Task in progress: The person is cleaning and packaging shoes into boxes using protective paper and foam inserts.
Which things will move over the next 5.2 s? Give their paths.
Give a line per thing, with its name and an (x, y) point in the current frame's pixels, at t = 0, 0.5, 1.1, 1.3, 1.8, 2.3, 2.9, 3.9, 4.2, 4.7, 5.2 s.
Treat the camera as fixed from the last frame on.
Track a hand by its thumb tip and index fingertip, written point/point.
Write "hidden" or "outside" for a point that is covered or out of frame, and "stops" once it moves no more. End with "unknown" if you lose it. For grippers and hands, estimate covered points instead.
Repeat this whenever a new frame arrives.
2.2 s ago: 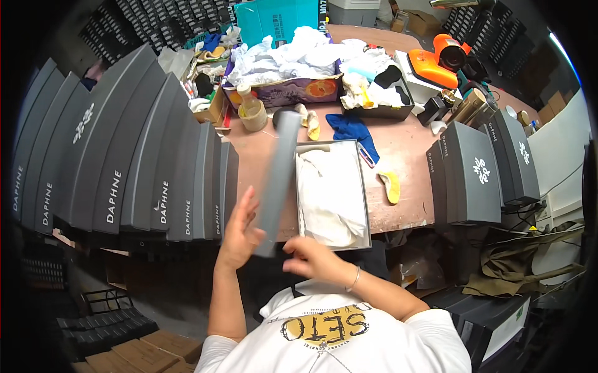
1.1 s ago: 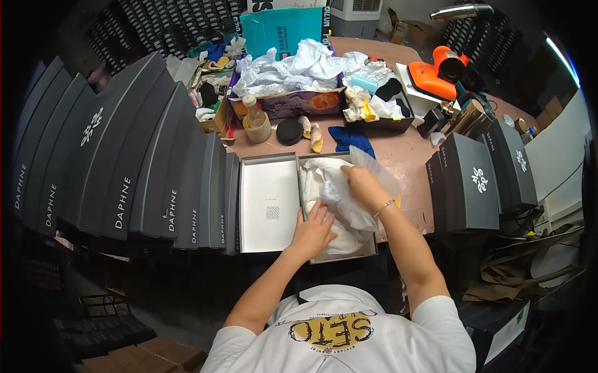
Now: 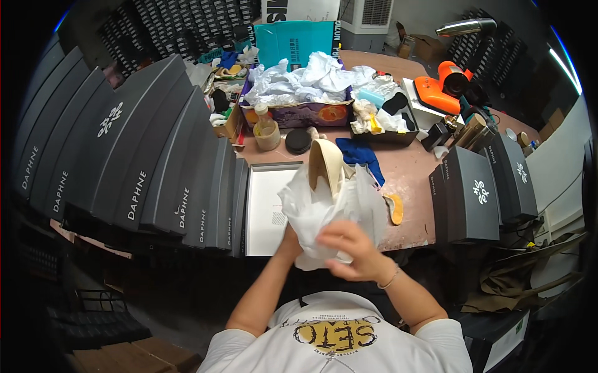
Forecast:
cream high-heeled shoe: (324, 177) (367, 198) (291, 237) (297, 247) (279, 231) (297, 230) (292, 241) (299, 246) (299, 237) (301, 243) (294, 253)
white fabric shoe bag: (325, 216) (291, 212) (270, 191) stops
white foam shoe support strip: hidden hidden (285, 228) (286, 244) (347, 178) (347, 178) (347, 178) (347, 178) (341, 176) (303, 235) (287, 231)
white toe-shaping insert: hidden hidden (295, 241) (296, 252) (334, 208) (313, 227) (292, 240) (294, 225) (294, 217) (299, 221) hidden
left hand: (315, 219)/(318, 200) (243, 220)/(249, 209) (272, 225)/(300, 222) (276, 232)/(300, 227) (269, 219)/(287, 219) (280, 216)/(301, 210) (278, 228)/(293, 224) (278, 232)/(303, 231) (276, 225)/(305, 223) (291, 231)/(301, 225) (284, 246)/(301, 243)
right hand: (332, 250)/(328, 228) (386, 186)/(388, 178) (315, 269)/(318, 234) (307, 270)/(301, 244) (345, 210)/(342, 210) (317, 245)/(312, 227) (301, 256)/(297, 248) (313, 218)/(317, 208) (340, 193)/(336, 176) (319, 232)/(312, 221) (319, 219)/(309, 198)

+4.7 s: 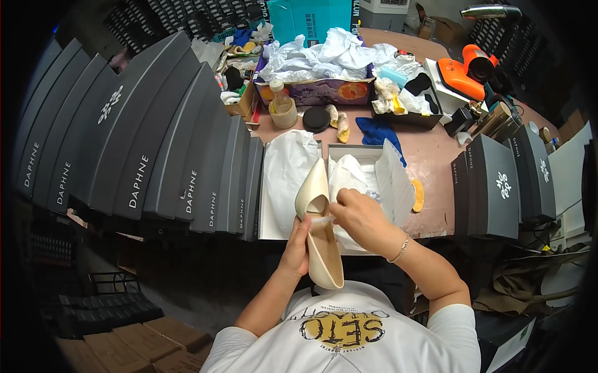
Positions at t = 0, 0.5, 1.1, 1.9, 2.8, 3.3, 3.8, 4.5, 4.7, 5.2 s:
cream high-heeled shoe: (319, 227) (311, 237) (321, 229) (298, 180) stops
cream high-heeled shoe: hidden hidden hidden hidden (354, 184) (382, 155) (424, 153) (346, 214) (329, 207) (343, 223)
white fabric shoe bag: (349, 186) (349, 186) (349, 186) (349, 186) (357, 190) (383, 140) (368, 193) (345, 214) stops
translucent foam sheet: (395, 185) (395, 185) (395, 185) (410, 185) (400, 178) stops
white foam shoe support strip: (320, 221) (304, 215) (316, 205) (304, 164) hidden hidden hidden hidden hidden hidden
white foam shoe support strip: hidden hidden hidden hidden hidden hidden (416, 140) (345, 199) (370, 175) (338, 207)
small crumpled paper wad: hidden hidden (316, 209) (297, 171) stops
left hand: (308, 215)/(320, 208) (300, 230)/(319, 227) (312, 222)/(320, 213) (328, 216)/(323, 187) (316, 173)/(338, 160) (322, 112)/(346, 103) (359, 213)/(352, 197) (320, 205)/(339, 199) (306, 199)/(334, 193) (327, 219)/(343, 211)
right hand: (337, 217)/(331, 205) (338, 202)/(329, 180) (316, 219)/(327, 206) (377, 192)/(390, 166) (401, 245)/(403, 233) (389, 240)/(389, 230) (440, 202)/(453, 201) (350, 213)/(347, 193) (370, 190)/(371, 181) (342, 201)/(334, 185)

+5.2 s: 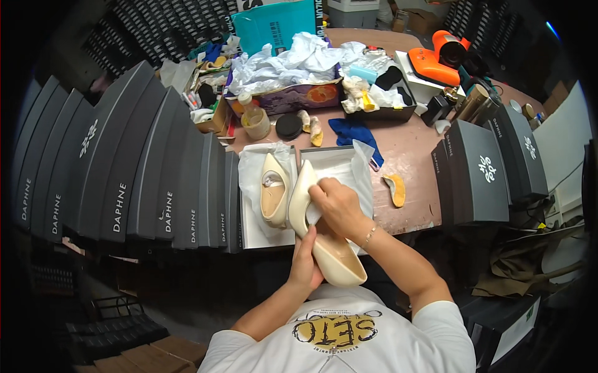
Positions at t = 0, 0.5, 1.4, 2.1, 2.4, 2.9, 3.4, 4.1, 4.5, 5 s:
cream high-heeled shoe: (274, 190) (274, 190) (274, 190) (274, 190) (273, 183) (266, 190) (272, 205) (306, 228) (298, 238) (301, 223)
cream high-heeled shoe: (320, 227) (315, 239) (310, 231) (333, 222) (338, 211) (343, 209) (354, 191) (351, 218) (343, 227) (337, 210)
white foam shoe support strip: (314, 212) (314, 221) (309, 209) (339, 197) (332, 199) (342, 198) hidden hidden hidden hidden
small crumpled paper wad: hidden hidden (302, 226) (323, 213) (330, 209) (340, 203) hidden hidden hidden hidden
left hand: (304, 225)/(320, 215) (299, 242)/(322, 235) (296, 226)/(313, 219) (337, 232)/(337, 214) (305, 205)/(283, 186) (274, 210)/(262, 197) (274, 236)/(284, 210) (304, 271)/(311, 238) (301, 269)/(310, 239) (293, 222)/(313, 216)
right hand: (318, 205)/(306, 191) (330, 211)/(326, 176) (319, 239)/(309, 228) (338, 197)/(330, 161) (336, 197)/(335, 179) (343, 235)/(347, 222) (367, 225)/(342, 199) (371, 247)/(334, 218) (363, 243)/(328, 226) (354, 212)/(325, 207)

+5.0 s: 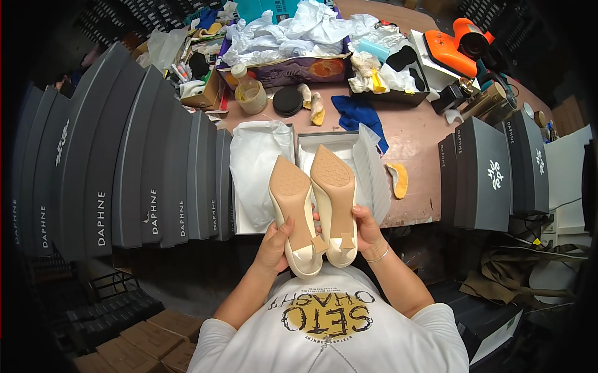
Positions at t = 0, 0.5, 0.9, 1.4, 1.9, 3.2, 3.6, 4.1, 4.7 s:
cream high-heeled shoe: (295, 214) (294, 212) (293, 219) (290, 217) (295, 207) (341, 205) stops
cream high-heeled shoe: (335, 203) (332, 200) (331, 208) (331, 203) (426, 164) (413, 171) stops
small crumpled paper wad: hidden hidden hidden hidden (429, 158) (413, 158) stops
left hand: (288, 216)/(309, 207) (272, 204)/(307, 201) (273, 202)/(306, 202) (270, 209)/(304, 201) (290, 224)/(305, 198) (368, 288)/(375, 280) (374, 314)/(376, 306) (361, 306)/(364, 301) (373, 319)/(382, 314)
right hand: (353, 207)/(322, 197) (350, 202)/(320, 194) (347, 197)/(317, 195) (347, 207)/(320, 199) (425, 178)/(428, 170) (326, 336)/(318, 338) (311, 329)/(302, 327) (335, 329)/(320, 327) (371, 320)/(344, 330)

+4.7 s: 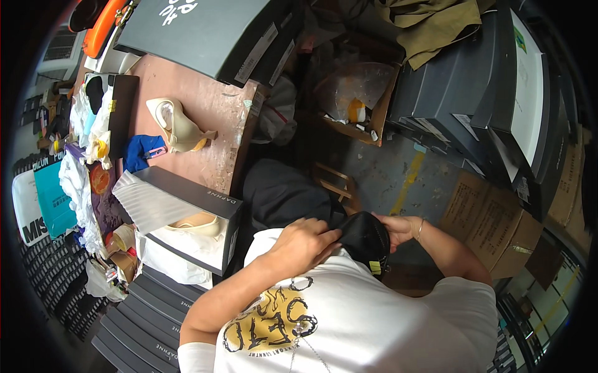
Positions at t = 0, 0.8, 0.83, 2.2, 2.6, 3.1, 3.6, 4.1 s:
cream high-heeled shoe: (192, 225) (192, 225) (192, 225) (192, 225) (192, 225) (192, 225) (180, 218) (150, 237)
left hand: (333, 248)/(337, 231) (268, 247)/(263, 215) (271, 243)/(267, 211) (289, 249)/(287, 231) (305, 317)/(307, 314) (275, 302)/(273, 301) (166, 260)/(156, 254) (141, 281)/(139, 237)
right hand: (373, 209)/(365, 241) (377, 193)/(352, 215) (376, 191)/(349, 214) (405, 197)/(403, 189) (310, 253)/(307, 240) (346, 225)/(343, 216) (214, 222)/(202, 210) (178, 236)/(174, 230)

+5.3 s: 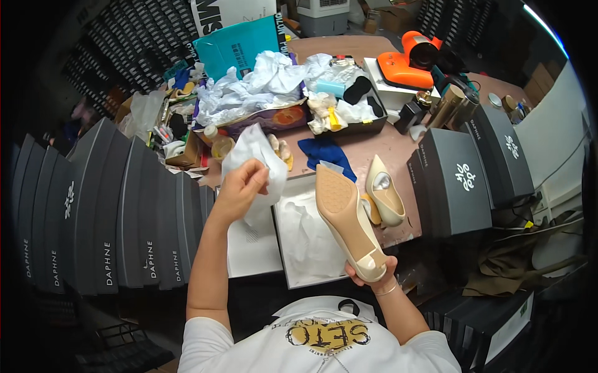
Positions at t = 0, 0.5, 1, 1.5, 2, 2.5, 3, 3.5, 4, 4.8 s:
cream high-heeled shoe: (348, 224) (331, 263) (304, 235) (301, 230) (416, 179) (335, 200) (281, 221) (274, 242) (293, 189) (399, 187)
white fabric shoe bag: (254, 173) (284, 193) (287, 218) (301, 234) (423, 188) (358, 221) (295, 245) (266, 252) (301, 201) (404, 191)
white fabric shoe bag: (310, 239) (310, 239) (310, 239) (310, 239) (310, 239) (310, 239) hidden hidden hidden (308, 224)
left hand: (266, 169)/(263, 182) (269, 214)/(274, 202) (272, 269)/(281, 262) (333, 316)/(348, 310) (313, 225)/(309, 203) (315, 199)/(341, 184) (264, 218)/(301, 206) (250, 230)/(282, 215) (278, 220)/(308, 192) (317, 250)/(317, 241)
right hand: (392, 260)/(351, 242) (386, 294)/(348, 268) (312, 259)/(302, 238) (309, 244)/(295, 229) (413, 194)/(422, 176) (356, 263)/(358, 230) (313, 307)/(286, 288) (329, 264)/(325, 237) (328, 257)/(326, 236) (337, 231)/(338, 203)

